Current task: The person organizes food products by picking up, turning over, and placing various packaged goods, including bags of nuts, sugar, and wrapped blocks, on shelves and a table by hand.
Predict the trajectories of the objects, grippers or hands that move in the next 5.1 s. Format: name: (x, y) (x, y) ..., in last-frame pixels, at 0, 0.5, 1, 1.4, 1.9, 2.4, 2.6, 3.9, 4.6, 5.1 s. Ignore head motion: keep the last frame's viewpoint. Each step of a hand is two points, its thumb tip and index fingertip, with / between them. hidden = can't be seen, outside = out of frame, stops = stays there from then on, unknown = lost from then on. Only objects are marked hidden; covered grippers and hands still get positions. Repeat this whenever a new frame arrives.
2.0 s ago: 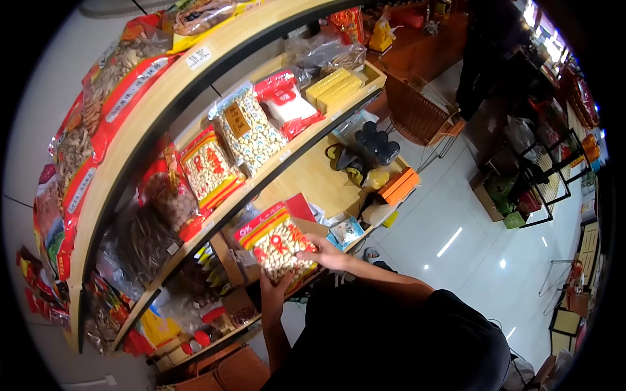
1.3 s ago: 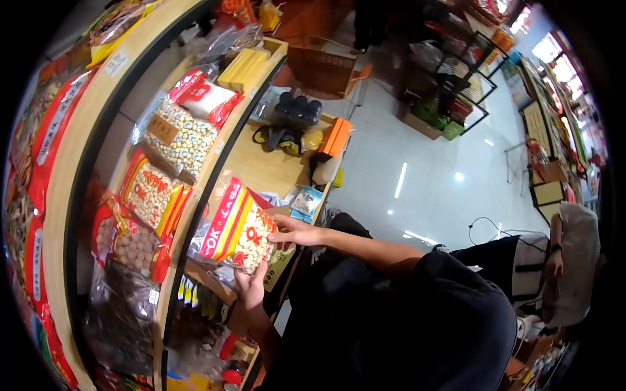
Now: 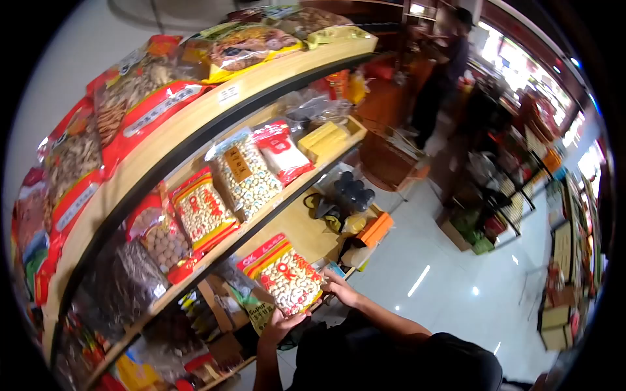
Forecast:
red and yellow OK bag of nuts: (283, 277) (309, 252) (273, 283) (242, 328) (201, 281) (189, 128) (210, 85) (198, 22) (281, 234) (204, 220)
left hand: (304, 313)/(304, 299) (339, 291)/(325, 282) (320, 314)/(314, 309) (296, 343)/(287, 339) (272, 355)/(226, 333) (253, 223)/(159, 197) (252, 148)/(179, 123) (192, 59)/(151, 26) (283, 254)/(279, 233) (194, 215)/(191, 206)
right hand: (324, 288)/(317, 283) (337, 274)/(322, 261) (313, 298)/(300, 286) (295, 345)/(268, 325) (267, 310)/(253, 286) (267, 166)/(251, 145) (284, 100)/(268, 90) (227, 8)/(240, 11) (295, 260)/(293, 226) (273, 261)/(265, 226)

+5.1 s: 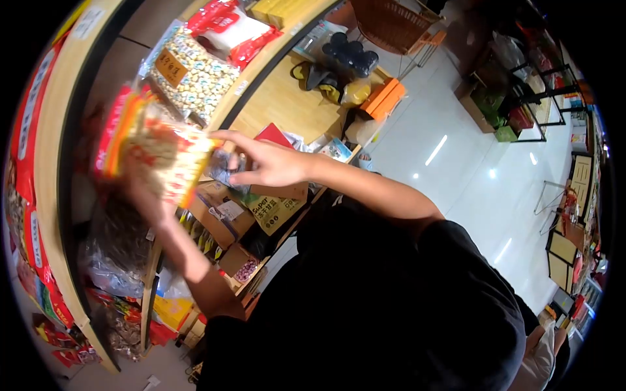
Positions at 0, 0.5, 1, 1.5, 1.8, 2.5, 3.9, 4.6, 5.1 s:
red and yellow OK bag of nuts: (156, 149) (130, 130) (147, 125) (143, 130) stops
yellow wrapped block: (277, 9) (277, 9) (277, 9) (277, 9) (277, 9) (277, 9) outside (333, 43) (332, 126)
left hand: (131, 159)/(133, 146) (116, 125)/(101, 137) (168, 135)/(139, 131) (281, 149)/(276, 142) (361, 182)/(348, 175) (328, 104)/(309, 83) (310, 6)/(280, 1) (329, 77)/(302, 73) (321, 137)/(313, 135)
right hand: (233, 181)/(213, 136) (359, 176)/(357, 165) (385, 170)/(385, 165) (385, 152)/(383, 149) (375, 126)/(370, 124) (387, 89)/(382, 84) (326, 4)/outside (361, 41)/(355, 13) (340, 119)/(325, 96)

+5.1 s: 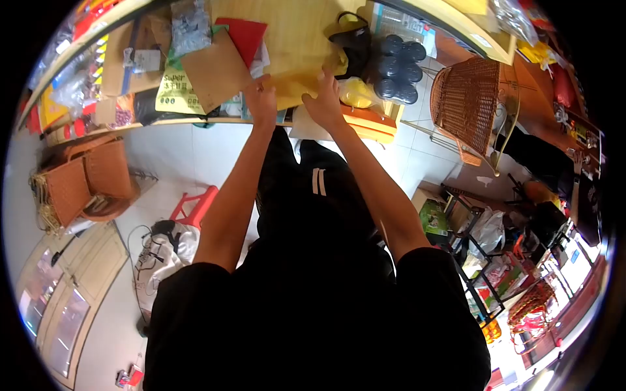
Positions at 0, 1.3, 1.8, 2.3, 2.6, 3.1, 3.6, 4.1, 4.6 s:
yellow wrapped block: (291, 90) (303, 78) (308, 81) (308, 81) (308, 81) (308, 81) hidden hidden hidden
yellow wrapped block: (468, 6) (468, 6) (468, 6) (468, 6) outside (484, 2) (356, 74) (296, 79) (301, 76)
left hand: (272, 86)/(269, 76) (286, 72)/(286, 65) (337, 28)/outside (374, 1)/outside outside outside (294, 105)/(290, 59) (272, 86)/(270, 72) (286, 77)/(288, 64)
right hand: (305, 95)/(324, 64) (305, 102)/(313, 74) (432, 72)/(451, 52) (475, 24)/(498, 25) (477, 22)/(495, 26) (498, 34)/(522, 42) (390, 96)/(418, 80) (313, 93)/(324, 66) (310, 92)/(325, 73)

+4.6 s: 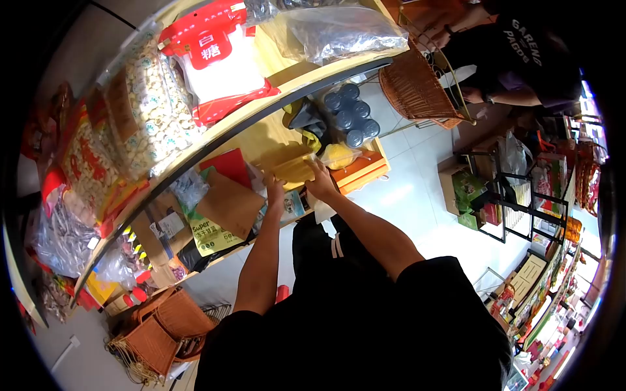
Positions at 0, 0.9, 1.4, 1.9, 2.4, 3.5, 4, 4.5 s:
left hand: (283, 180)/(277, 168) (239, 220)/(240, 217) (287, 285)/(285, 278) (345, 317)/(333, 311) (336, 362)/(329, 350) (318, 345)/(317, 342) (248, 295)/(244, 286) (232, 248)/(207, 210)
right hand: (308, 181)/(307, 160) (334, 204)/(329, 199) (312, 234)/(309, 236) (346, 267)/(342, 266) (371, 339)/(359, 333) (344, 293)/(336, 297) (294, 237)/(289, 234) (258, 171)/(247, 158)

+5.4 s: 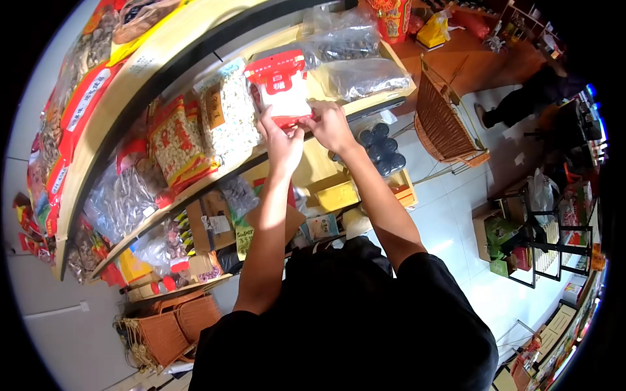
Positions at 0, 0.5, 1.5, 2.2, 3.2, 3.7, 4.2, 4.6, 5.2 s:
red and white sugar bag: (281, 90) (317, 122) (263, 242) (259, 254) (293, 208) (301, 198) stops
left hand: (297, 127)/(270, 105) (310, 150)/(305, 139) (244, 230)/(252, 223) (250, 257)/(255, 248) (294, 225)/(292, 213) (304, 212)/(295, 203) (274, 239)/(272, 243) (272, 248)/(272, 248) (266, 237)/(267, 240)
right hand: (303, 119)/(307, 104) (351, 143)/(349, 132) (275, 256)/(278, 250) (266, 266)/(272, 261) (300, 222)/(304, 216) (310, 214)/(315, 205) (311, 225)/(311, 214) (175, 373)/(178, 370) (137, 380)/(148, 376)

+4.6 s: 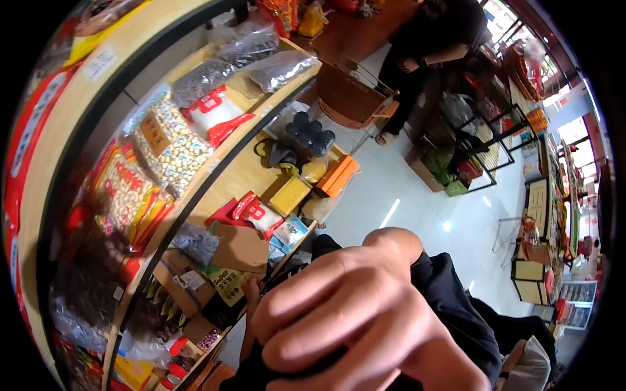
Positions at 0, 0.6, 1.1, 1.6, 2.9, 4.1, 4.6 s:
red and white sugar bag: (216, 113) (216, 113) (216, 113) (216, 113) (226, 107) (269, 236) (251, 256)
left hand: (255, 277)/(254, 276) (244, 268)/(247, 270) (241, 258)/(243, 255) (259, 225)/(252, 205) (254, 136)/(232, 126) (275, 254)/(266, 240) (255, 271)/(244, 258)
right hand: outside/(319, 388) outside (260, 207)/(248, 196) (291, 206)/(288, 196) (257, 113)/(258, 112) (290, 257)/(296, 251) (274, 277)/(266, 261)

